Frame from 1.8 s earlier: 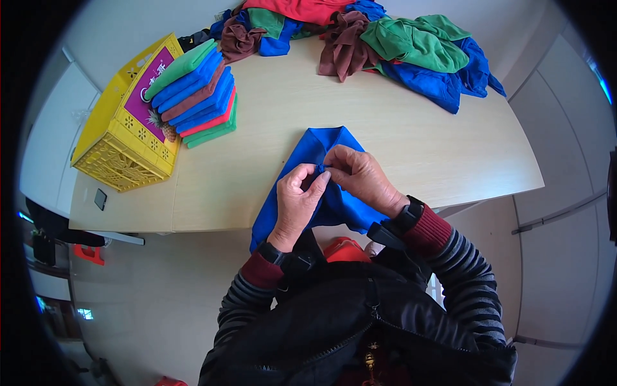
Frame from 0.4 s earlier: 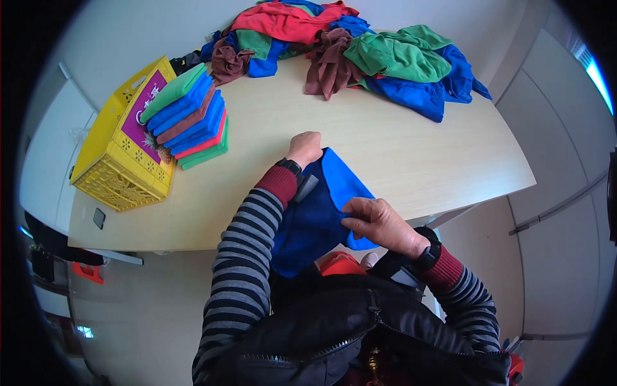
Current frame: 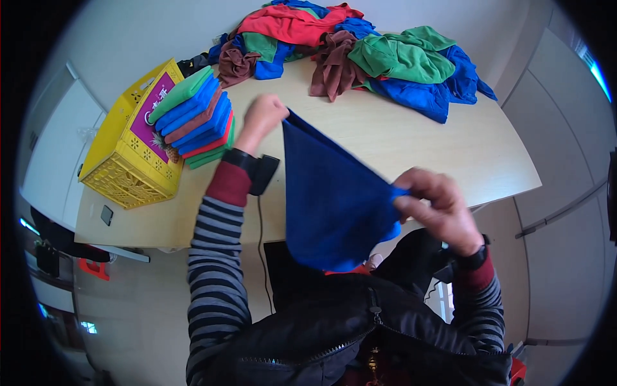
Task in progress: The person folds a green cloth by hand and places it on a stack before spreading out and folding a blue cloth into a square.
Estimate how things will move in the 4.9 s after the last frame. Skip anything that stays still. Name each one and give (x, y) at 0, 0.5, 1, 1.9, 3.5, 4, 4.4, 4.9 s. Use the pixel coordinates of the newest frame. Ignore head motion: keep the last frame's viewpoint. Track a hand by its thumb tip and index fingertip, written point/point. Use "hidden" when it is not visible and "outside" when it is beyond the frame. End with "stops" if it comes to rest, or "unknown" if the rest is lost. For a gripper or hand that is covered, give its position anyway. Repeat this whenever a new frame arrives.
blue cloth: (330, 198) (297, 139) (317, 164) (329, 171) (328, 172) (329, 174) stops
left hand: (283, 112)/(282, 114) (193, 60)/(197, 63) (321, 60)/(321, 57) (282, 191)/(278, 194) (275, 212)/(270, 219) (273, 221)/(266, 223) (269, 224)/(261, 222) (266, 228)/(259, 226)
right hand: (395, 203)/(392, 196) (361, 161)/(357, 152) (370, 200)/(367, 201) (398, 198)/(397, 183) (401, 203)/(395, 199) (402, 209)/(397, 207) (403, 212)/(397, 209) (402, 210)/(401, 205)

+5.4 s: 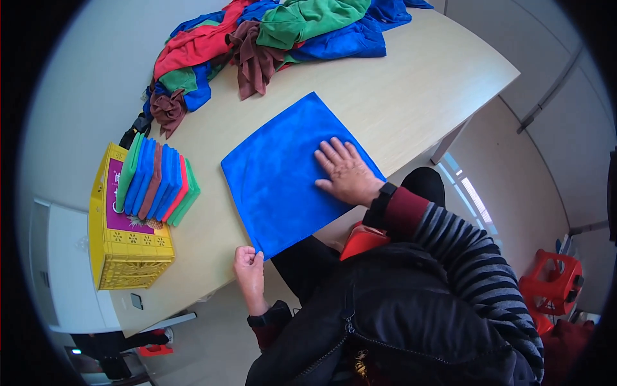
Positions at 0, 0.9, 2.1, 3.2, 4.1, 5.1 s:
left hand: (260, 251)/(254, 252) (263, 254)/(257, 255) (237, 224)/(234, 225) (268, 161)/(257, 141) (316, 127)/(309, 106) (285, 223)/(269, 201)
right hand: (317, 185)/(315, 153) (323, 148)/(328, 120) (314, 174)/(306, 146) (317, 199)/(311, 170) (328, 189)/(324, 160) (312, 196)/(308, 165)

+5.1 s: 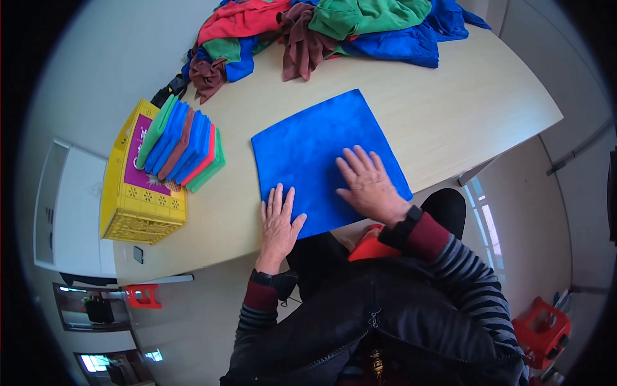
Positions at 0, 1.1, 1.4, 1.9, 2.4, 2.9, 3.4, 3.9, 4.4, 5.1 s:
left hand: (304, 213)/(292, 187) (311, 175)/(297, 153) unknown
right hand: (336, 192)/(338, 160) (332, 160)/(335, 131) (353, 143)/(361, 115) (328, 145)/(329, 119) (311, 125)/(301, 110) (326, 117)/(325, 96) (345, 108)/(350, 87) (364, 106)/(369, 86) (336, 185)/(331, 159) (378, 169)/(382, 142)

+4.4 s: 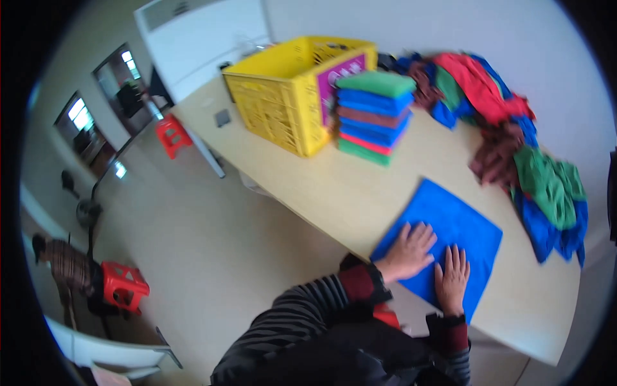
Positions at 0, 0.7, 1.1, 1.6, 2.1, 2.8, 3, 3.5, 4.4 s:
left hand: (431, 258)/(433, 235) (395, 241)/(394, 217) (423, 259)/(430, 237) (425, 259)/(430, 237) (432, 248)/(441, 227) (424, 230)/(428, 209) (437, 225)/(442, 204) (434, 204)/(435, 186) unknown
right hand: (437, 267)/(451, 249) (467, 285)/(483, 272) (430, 270)/(449, 252) unknown

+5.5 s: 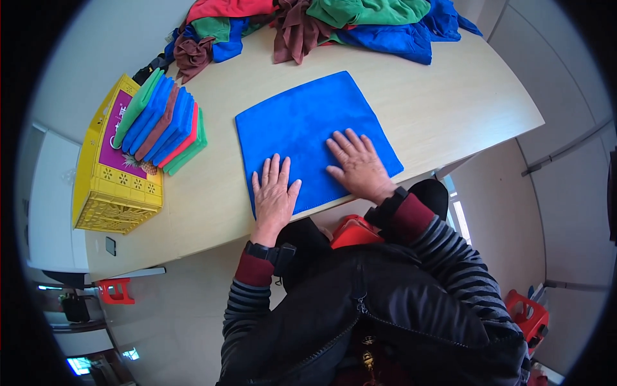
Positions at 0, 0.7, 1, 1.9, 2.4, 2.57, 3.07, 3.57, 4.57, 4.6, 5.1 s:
blue cloth: (313, 142) (313, 142) (313, 142) (314, 156) (309, 156) (307, 149) (306, 150) (301, 150) (307, 160) stops
left hand: (297, 184)/(283, 160) (311, 167)/(294, 140) (295, 169)/(277, 145) (277, 230)/(278, 209) (250, 192)/(249, 189) (250, 157)/(249, 157) (247, 155)/(243, 156) (244, 160)/(236, 158) (249, 191)/(235, 178) (248, 192)/(233, 179) (313, 173)/(303, 151)
right hand: (328, 169)/(330, 140) (303, 164)/(301, 135) (330, 141)/(334, 113) (392, 187)/(375, 167) (384, 141)/(378, 134) (359, 111)/(361, 108) (358, 117)/(361, 121) (362, 121)/(367, 115) (378, 141)/(377, 124) (378, 141)/(377, 124) (312, 164)/(309, 143)

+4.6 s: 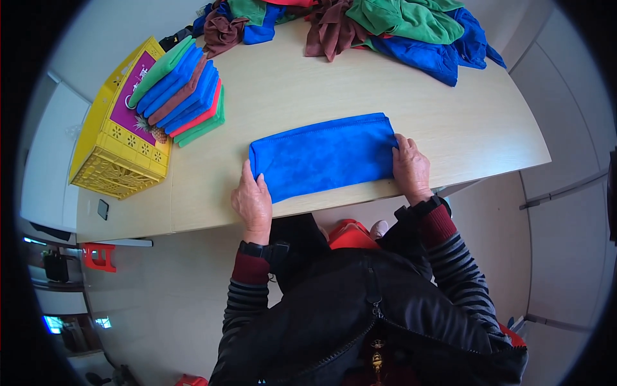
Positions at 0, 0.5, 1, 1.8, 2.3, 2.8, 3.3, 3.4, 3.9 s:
left hand: (259, 177)/(247, 161) (329, 169)/(323, 147) (287, 177)/(272, 157) (310, 160)/(301, 137) (338, 190)/(331, 159) (305, 190)/(292, 164) (306, 179)/(298, 156) (305, 179)/(298, 156) (309, 175)/(301, 151)
right hand: (396, 150)/(398, 133) (330, 161)/(330, 140) (368, 157)/(370, 133) (354, 147)/(359, 123) (358, 149)/(362, 125) (338, 163)/(340, 138) (345, 167)/(345, 142) (358, 163)/(359, 139) (384, 149)/(389, 126)

